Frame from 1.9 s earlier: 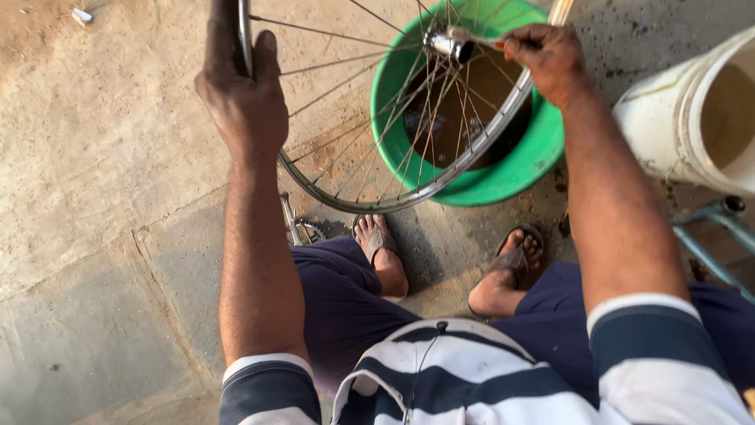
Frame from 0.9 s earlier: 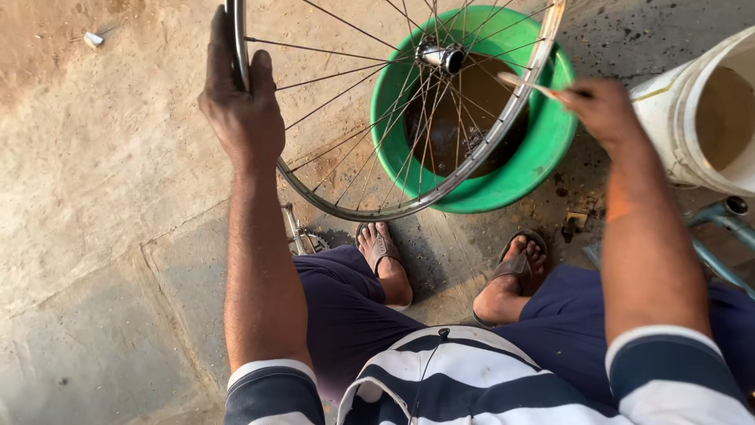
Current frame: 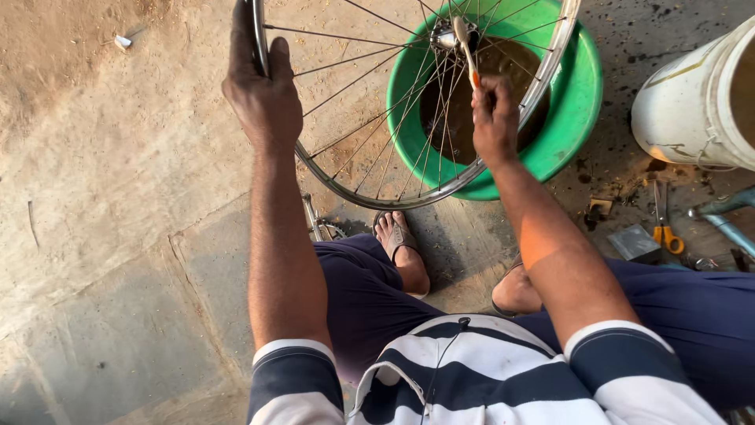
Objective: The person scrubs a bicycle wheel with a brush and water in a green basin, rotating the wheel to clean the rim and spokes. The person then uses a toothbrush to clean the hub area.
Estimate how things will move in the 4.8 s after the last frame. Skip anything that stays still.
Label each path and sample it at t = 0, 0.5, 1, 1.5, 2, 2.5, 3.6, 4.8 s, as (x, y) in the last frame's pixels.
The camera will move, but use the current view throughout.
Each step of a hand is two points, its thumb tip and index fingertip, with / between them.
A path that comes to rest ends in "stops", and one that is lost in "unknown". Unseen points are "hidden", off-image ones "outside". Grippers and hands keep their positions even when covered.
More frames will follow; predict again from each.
spoked metal bicycle wheel: (439, 35) (438, 41) (442, 47) (445, 58) (449, 53) (465, 36) (452, 49) (455, 45)
white and orange toothbrush: (470, 61) (466, 75) (468, 78) (457, 103) (459, 110) (542, 118) (491, 101) (472, 66)
left hand: (280, 50)/(241, 10) (280, 49)/(244, 12) (283, 47)/(250, 11) (282, 51)/(243, 8) (285, 59)/(243, 19) (352, 34)/outside (301, 57)/(264, 28) (306, 54)/(266, 22)
right hand: (477, 102)/(477, 103) (467, 116)/(468, 118) (464, 119)/(465, 122) (457, 116)/(460, 117) (459, 117)/(464, 116) (547, 143)/(548, 128) (500, 127)/(502, 101) (465, 115)/(473, 86)

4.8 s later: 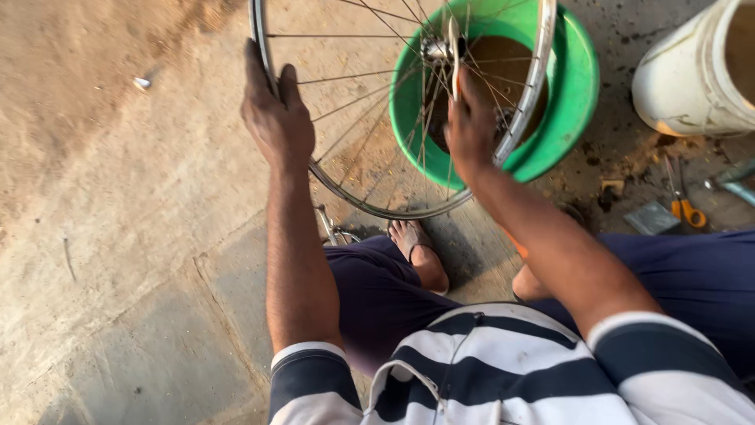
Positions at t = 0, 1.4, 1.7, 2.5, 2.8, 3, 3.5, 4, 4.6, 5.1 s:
spoked metal bicycle wheel: (433, 48) (428, 61) (435, 62) (432, 52) (434, 54) (433, 51) (420, 53) (417, 53) (414, 54) (423, 59)
white and orange toothbrush: (455, 66) (458, 103) (464, 105) (543, 98) (520, 130) (521, 131) (496, 104) (445, 66) (441, 72) (449, 84)
left hand: (289, 73)/(247, 47) (284, 67)/(237, 40) (286, 68)/(240, 39) (312, 44)/(273, 12) (342, 135)/(264, 98) (321, 111)/(238, 73) (266, 73)/(231, 50) (270, 75)/(233, 51) (267, 75)/(228, 53) (275, 76)/(237, 51)
right hand: (454, 115)/(459, 85) (461, 116)/(464, 86) (462, 115)/(466, 87) (547, 126)/(547, 105) (528, 142)/(529, 136) (522, 144)/(527, 133) (507, 130)/(506, 111) (456, 117)/(457, 93) stops

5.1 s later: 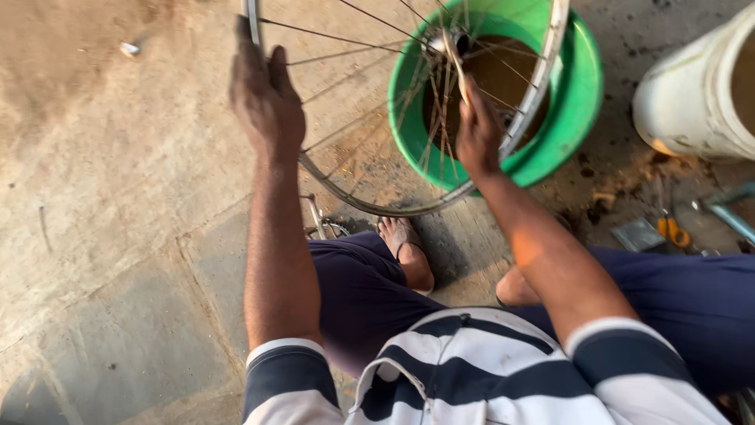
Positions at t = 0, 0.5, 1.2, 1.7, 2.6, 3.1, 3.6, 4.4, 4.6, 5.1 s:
spoked metal bicycle wheel: (434, 44) (435, 41) (418, 52) (421, 55) (402, 52) (413, 57) (416, 48) (420, 47) (414, 46) (421, 53)
white and orange toothbrush: (459, 71) (551, 118) (535, 91) (463, 93) (459, 82) (464, 95) (471, 93) (461, 106) (443, 82) (474, 110)
left hand: (278, 54)/(237, 24) (301, 48)/(247, 3) (254, 50)/(224, 21) (246, 50)/(221, 25) (243, 49)/(235, 41) (249, 44)/(243, 30) (244, 46)/(221, 21) (243, 52)/(221, 25) stops
right hand: (466, 107)/(469, 83) (556, 136)/(558, 122) (555, 117)/(553, 107) (470, 105)/(472, 104) (468, 106)/(472, 107) (469, 102)/(471, 106) (476, 126)/(473, 128) (459, 131)/(460, 137) (461, 124)/(465, 130) (477, 127)/(479, 132)

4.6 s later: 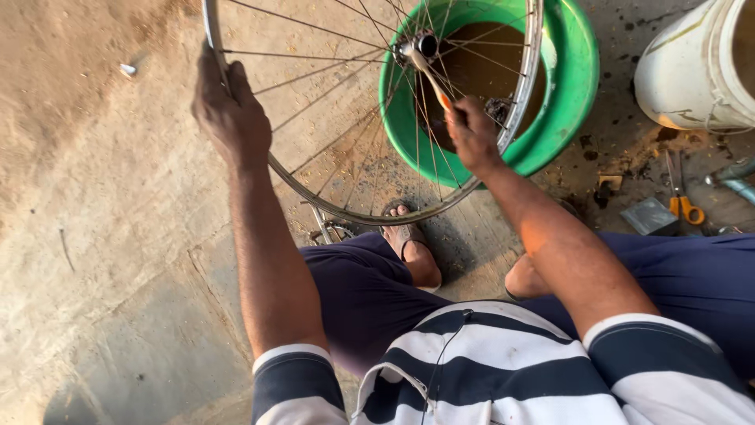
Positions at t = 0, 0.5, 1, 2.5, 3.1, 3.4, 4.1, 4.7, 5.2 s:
white and orange toothbrush: (434, 83) (466, 109) (460, 80) (481, 80) (512, 71) (474, 80) stops
left hand: (235, 62)/(212, 39) (236, 59)/(211, 37) (241, 59)/(225, 41) (233, 57)/(234, 59) (240, 61)/(234, 52) (247, 57)/(246, 54) stops
right hand: (454, 124)/(458, 129) (470, 126)/(472, 130) (479, 105)/(480, 109) (498, 85)/(495, 85) (521, 71)/(524, 80) (480, 84)/(485, 87) (484, 86)/(491, 89) (479, 85)/(485, 86) (481, 82)/(489, 83)

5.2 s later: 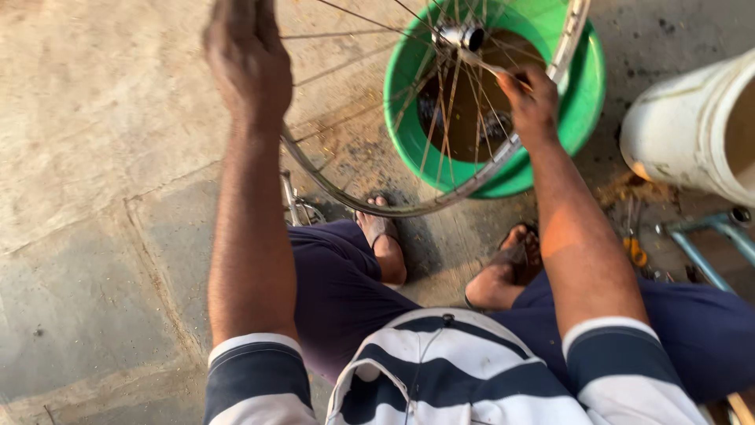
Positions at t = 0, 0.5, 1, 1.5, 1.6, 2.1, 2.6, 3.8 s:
spoked metal bicycle wheel: (448, 37) (444, 22) (438, 9) (441, 43) (439, 38) (434, 44) (437, 43) (440, 29)
white and orange toothbrush: (492, 70) (538, 77) (487, 67) (568, 123) (551, 121) (488, 85) (486, 79) (472, 51)
left hand: outside outside outside outside outside (235, 5)/outside outside outside
right hand: (500, 75)/(507, 78) (551, 91)/(550, 100) (507, 84)/(509, 86) (582, 140)/(583, 126) (565, 142)/(565, 129) (506, 103)/(505, 98) (495, 73)/(492, 73) (488, 88)/(486, 92)

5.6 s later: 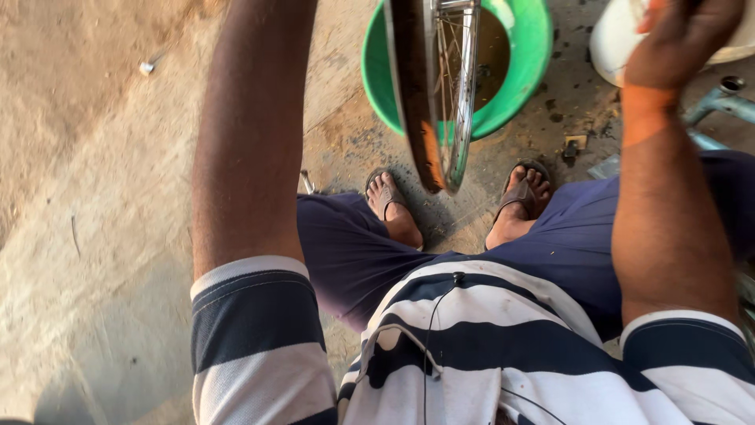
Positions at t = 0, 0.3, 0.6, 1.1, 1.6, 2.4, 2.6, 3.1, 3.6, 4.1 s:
white and orange toothbrush: (650, 12) outside (558, 19) (540, 48) outside outside (408, 11) outside outside (475, 67)
right hand: outside/(663, 18) outside (574, 39)/(575, 32) (539, 65)/(541, 56) (414, 36)/outside (413, 23)/outside (412, 28)/outside (420, 34)/outside (419, 28)/outside (467, 84)/(464, 89)

